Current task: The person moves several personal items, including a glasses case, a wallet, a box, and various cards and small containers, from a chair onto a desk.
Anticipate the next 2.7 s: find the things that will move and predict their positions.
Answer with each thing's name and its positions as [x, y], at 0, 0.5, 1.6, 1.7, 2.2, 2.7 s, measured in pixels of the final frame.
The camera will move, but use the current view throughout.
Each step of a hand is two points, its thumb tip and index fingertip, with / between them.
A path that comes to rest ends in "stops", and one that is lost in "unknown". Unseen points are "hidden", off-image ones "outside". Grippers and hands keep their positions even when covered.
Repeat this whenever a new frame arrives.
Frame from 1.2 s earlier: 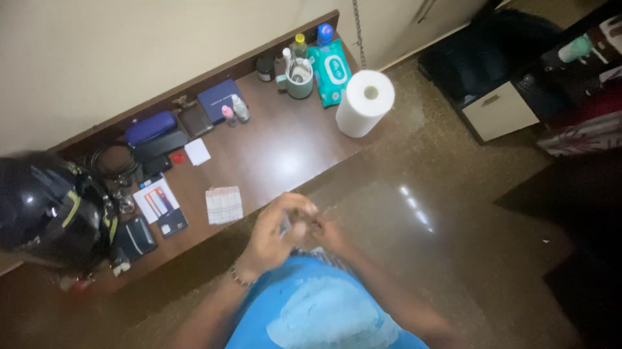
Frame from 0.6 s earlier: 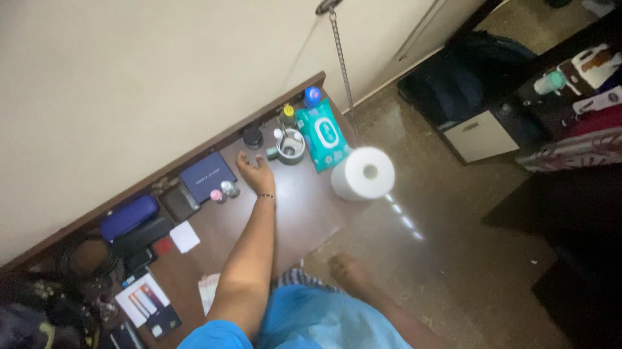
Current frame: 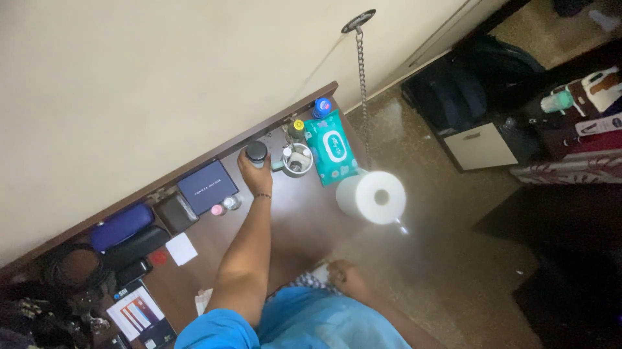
amber jar with black lid: [256, 153] [295, 250] outside outside outside outside
folded white checked cloth: [202, 301] [202, 301] [201, 303] [201, 300] [216, 299] [235, 348]
left hand: [270, 155]/[247, 149] [306, 251]/[283, 241] outside outside outside outside
right hand: [330, 277]/[329, 268] [343, 286]/[341, 278] [201, 345]/[190, 324] [200, 340]/[192, 322] [207, 318]/[201, 308] outside

